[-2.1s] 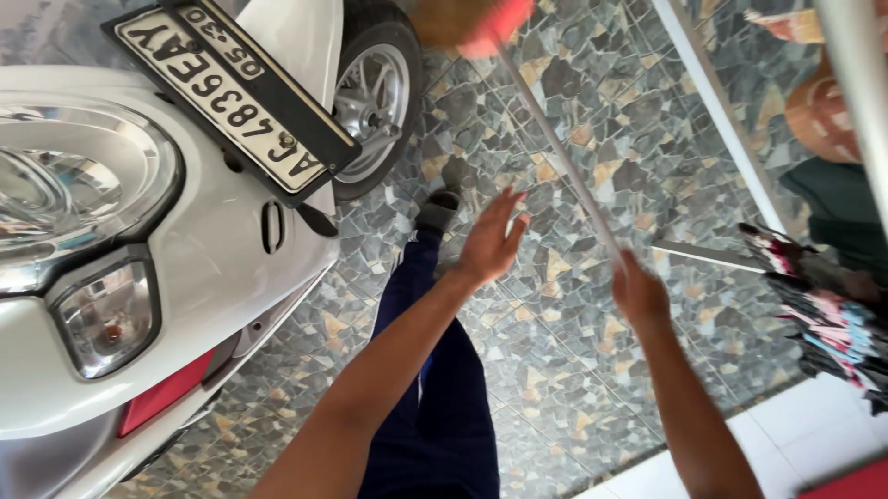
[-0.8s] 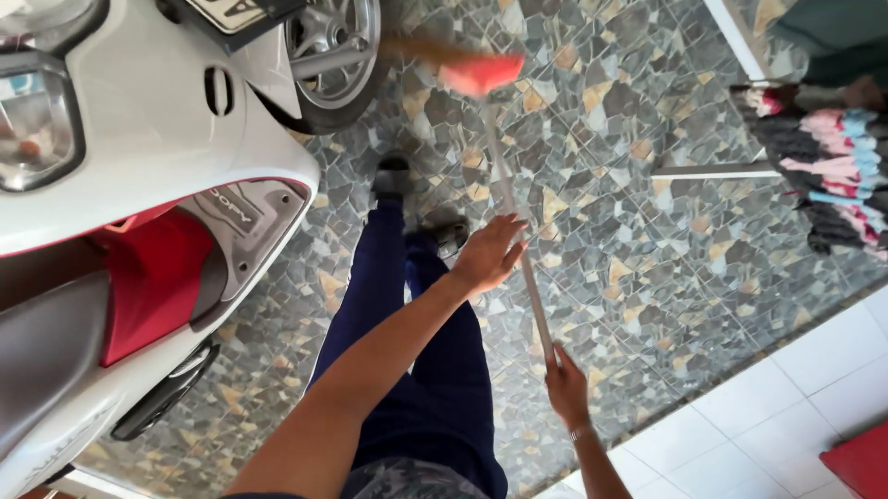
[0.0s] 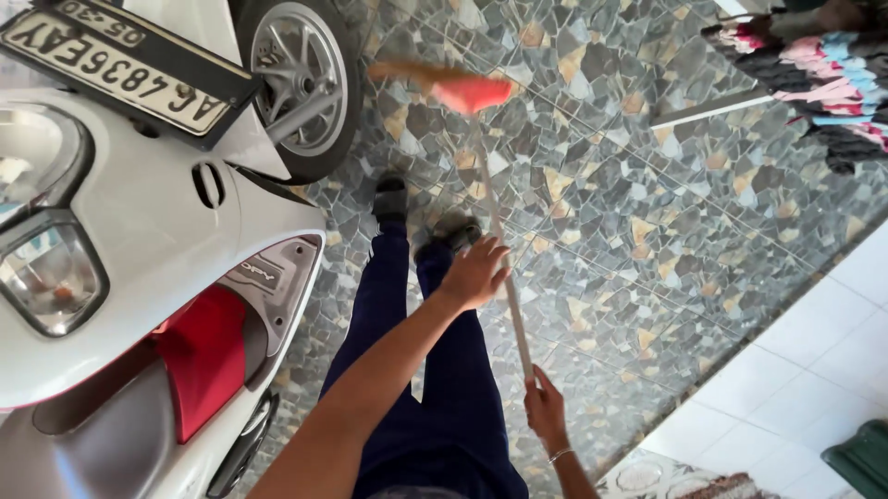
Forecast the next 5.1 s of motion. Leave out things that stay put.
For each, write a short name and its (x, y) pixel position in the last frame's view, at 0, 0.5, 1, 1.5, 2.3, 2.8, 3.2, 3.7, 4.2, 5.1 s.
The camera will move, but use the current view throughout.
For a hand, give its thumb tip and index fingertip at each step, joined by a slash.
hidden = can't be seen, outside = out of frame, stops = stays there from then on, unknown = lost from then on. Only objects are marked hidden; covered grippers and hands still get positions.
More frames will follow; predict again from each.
broom with red head and gray handle: (493, 208) (550, 43) (507, 218) (590, 170) (594, 189) (607, 232) (514, 308) (518, 213) (487, 240) (413, 291)
left hand: (505, 268)/(502, 247) (513, 209)/(510, 178) (517, 261)/(511, 237) (541, 250)/(541, 223) (553, 304)/(553, 282) (539, 351)/(541, 330) (510, 368)/(510, 346) (500, 336)/(495, 305) (499, 342)/(503, 316) (449, 364)/(455, 337)
right hand: (528, 375)/(531, 361) (548, 80)/(543, 87) (507, 352)/(503, 351) (562, 237)/(563, 240) (547, 287)/(546, 289) (568, 323)/(559, 327) (504, 431)/(504, 424) (514, 287)/(518, 281) (506, 346)/(507, 339) (445, 386)/(446, 363)

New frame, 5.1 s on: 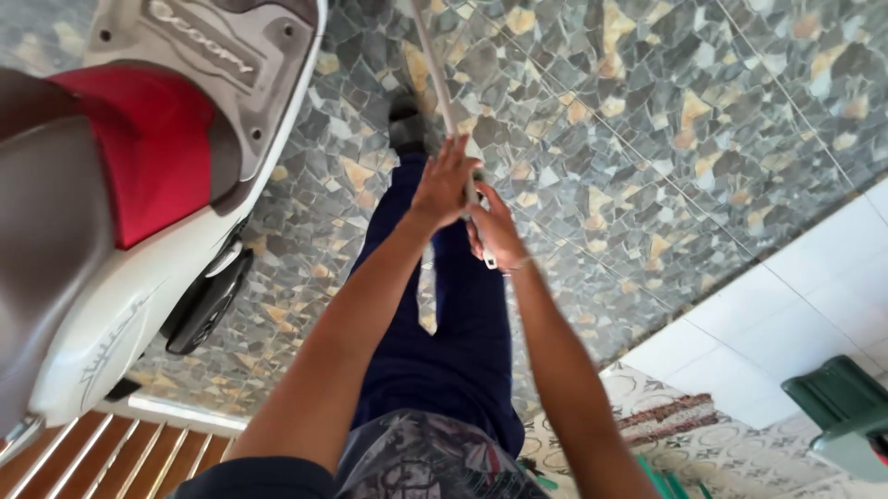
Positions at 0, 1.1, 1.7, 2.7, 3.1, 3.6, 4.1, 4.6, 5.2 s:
broom with red head and gray handle: (437, 83) (504, 202) (476, 153) (394, 248) (423, 317) (450, 218) (402, 375) (446, 270) (361, 414)
left hand: (468, 194)/(481, 160) (504, 296)/(503, 276) (462, 232)/(480, 213) (400, 334)/(407, 326) (421, 422)/(444, 405) (409, 327)/(420, 302) (358, 316)/(361, 301) (375, 375)/(388, 358) (359, 413)/(367, 391)
right hand: (466, 209)/(467, 189) (499, 325)/(491, 337) (469, 242)/(458, 249) (399, 356)/(399, 345) (417, 447)/(408, 444) (416, 317)/(419, 313) (292, 496)/(296, 497) (381, 323)/(371, 320) (300, 455)/(288, 458)

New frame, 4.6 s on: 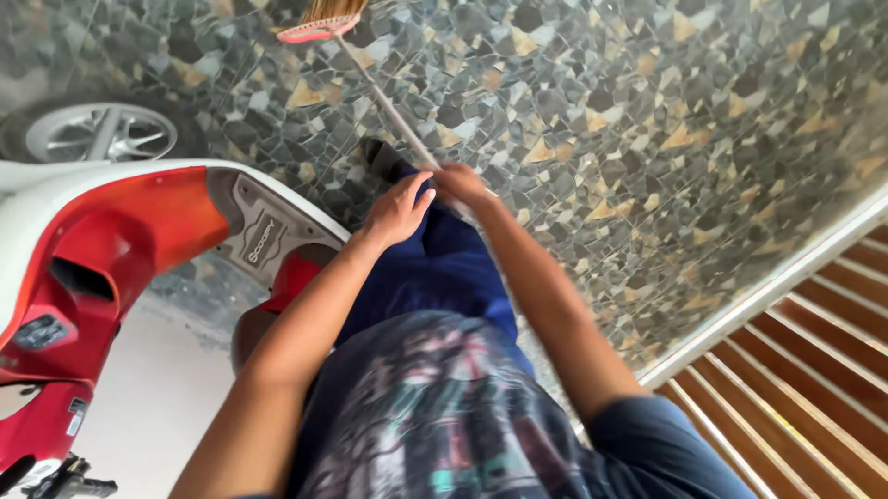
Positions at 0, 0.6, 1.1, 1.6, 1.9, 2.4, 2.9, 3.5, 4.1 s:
broom with red head and gray handle: (375, 90) (570, 219) (395, 130) (497, 195) (307, 62) (454, 145) (385, 85) (484, 157) outside
left hand: (433, 186)/(430, 170) (479, 214)/(476, 200) (416, 184)/(418, 176) (333, 127)/(340, 117) (324, 123)/(338, 104) (352, 131)/(361, 121) (382, 147)/(391, 129) (399, 165)/(405, 149) (281, 53)/(290, 46)
right hand: (430, 168)/(431, 177) (581, 291)/(581, 303) (438, 205)/(431, 209) (478, 271)/(475, 275) (352, 151)/(347, 158) (457, 208)/(451, 215) (393, 147)/(396, 166) (472, 227)/(468, 237) (363, 58)/(363, 66)

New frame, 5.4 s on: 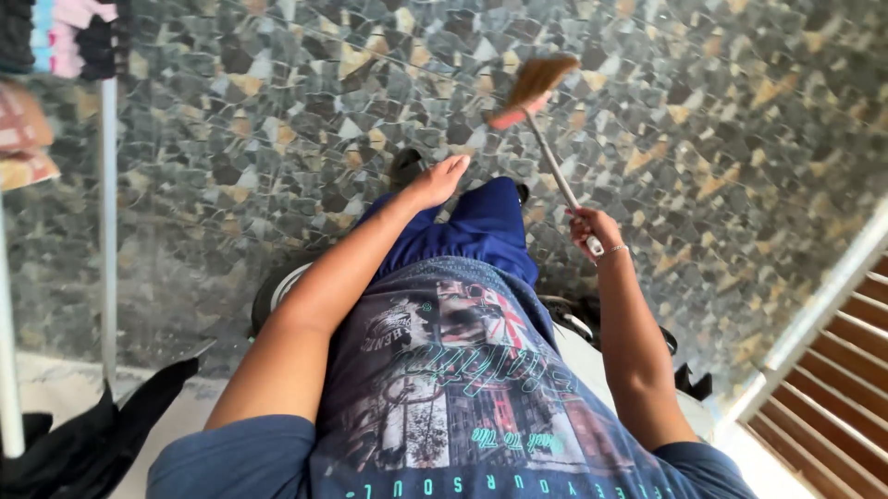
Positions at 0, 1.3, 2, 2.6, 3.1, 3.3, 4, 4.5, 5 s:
broom with red head and gray handle: (545, 150) (479, 111) (582, 100) (524, 40) (642, 95) (641, 56) (613, 5) outside (634, 79)
left hand: (466, 162)/(469, 160) (512, 180)/(503, 170) (497, 110)/(489, 107) (536, 104)/(527, 101) (556, 107)/(548, 108) (552, 79)/(544, 79) (519, 25)/(510, 33) (546, 60)/(541, 60) (551, 56)/(542, 61)
right hand: (576, 209)/(565, 209) (525, 186)/(522, 195) (601, 150)/(595, 155) (534, 86)/(541, 94) (640, 165)/(631, 167) (647, 147)/(631, 145) (628, 61)/(621, 61) (573, 93)/(563, 99) (634, 140)/(628, 146)

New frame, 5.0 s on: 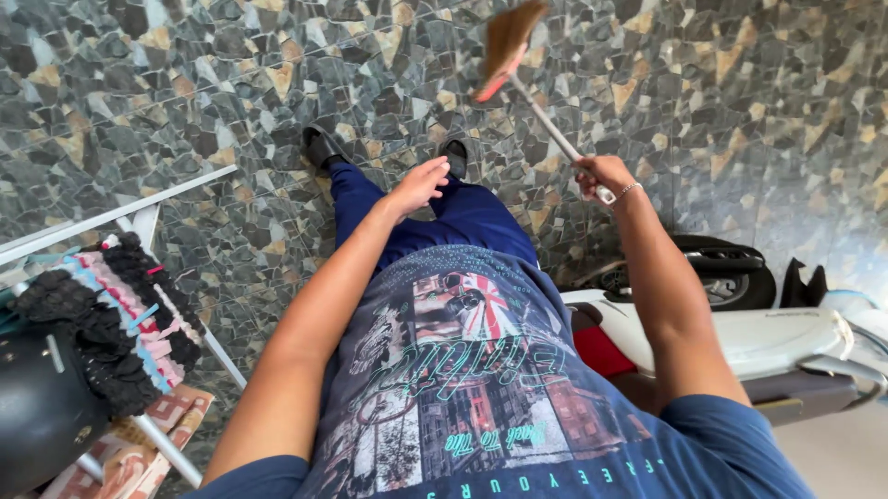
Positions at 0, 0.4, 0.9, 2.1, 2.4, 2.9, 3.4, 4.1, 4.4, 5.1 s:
broom with red head and gray handle: (536, 111) (412, 119) (490, 96) (439, 85) (295, 67) (373, 25) outside outside outside outside
left hand: (446, 168)/(446, 159) (440, 173)/(439, 163) (396, 165)/(399, 155) (297, 142)/(309, 132) (302, 140)/(313, 130) (291, 100)/(304, 93) (354, 58)/(364, 54) (370, 31)/(380, 34) (333, 15)/(344, 22) outside
right hand: (568, 162)/(566, 168) (471, 178)/(477, 191) (528, 133)/(524, 138) (438, 145)/(436, 154) (346, 158)/(347, 164) (419, 78)/(421, 87) (420, 95)/(421, 98) (504, 52)/(502, 65) (326, 30)/(327, 51) (368, 33)/(377, 51)

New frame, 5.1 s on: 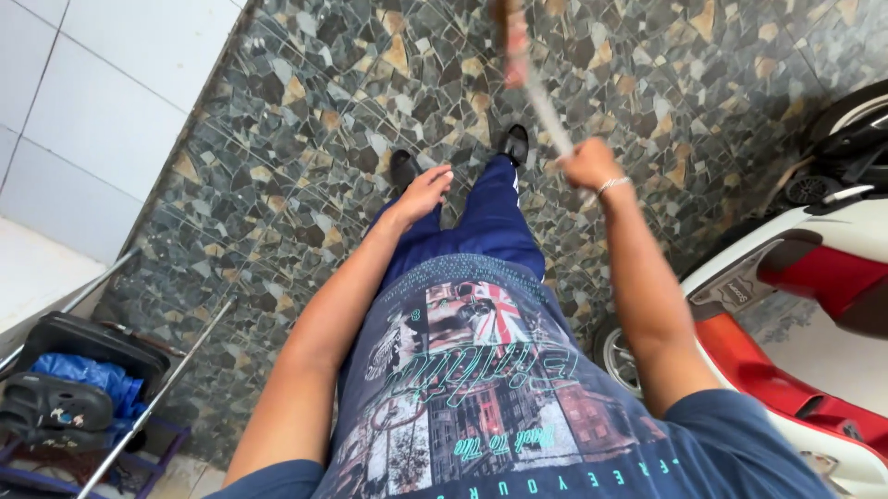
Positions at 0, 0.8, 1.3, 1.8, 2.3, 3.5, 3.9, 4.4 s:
broom with red head and gray handle: (541, 104) (552, 64) (356, 148) (516, 69) (350, 103) outside outside outside
left hand: (451, 177)/(453, 170) (421, 171)/(425, 168) (423, 177)/(423, 171) (424, 164)/(426, 158) (413, 157)/(413, 135) outside outside outside
right hand: (558, 164)/(565, 170) (562, 113)/(563, 119) (423, 178)/(432, 187) (545, 131)/(543, 137) (409, 148)/(407, 156) outside outside outside

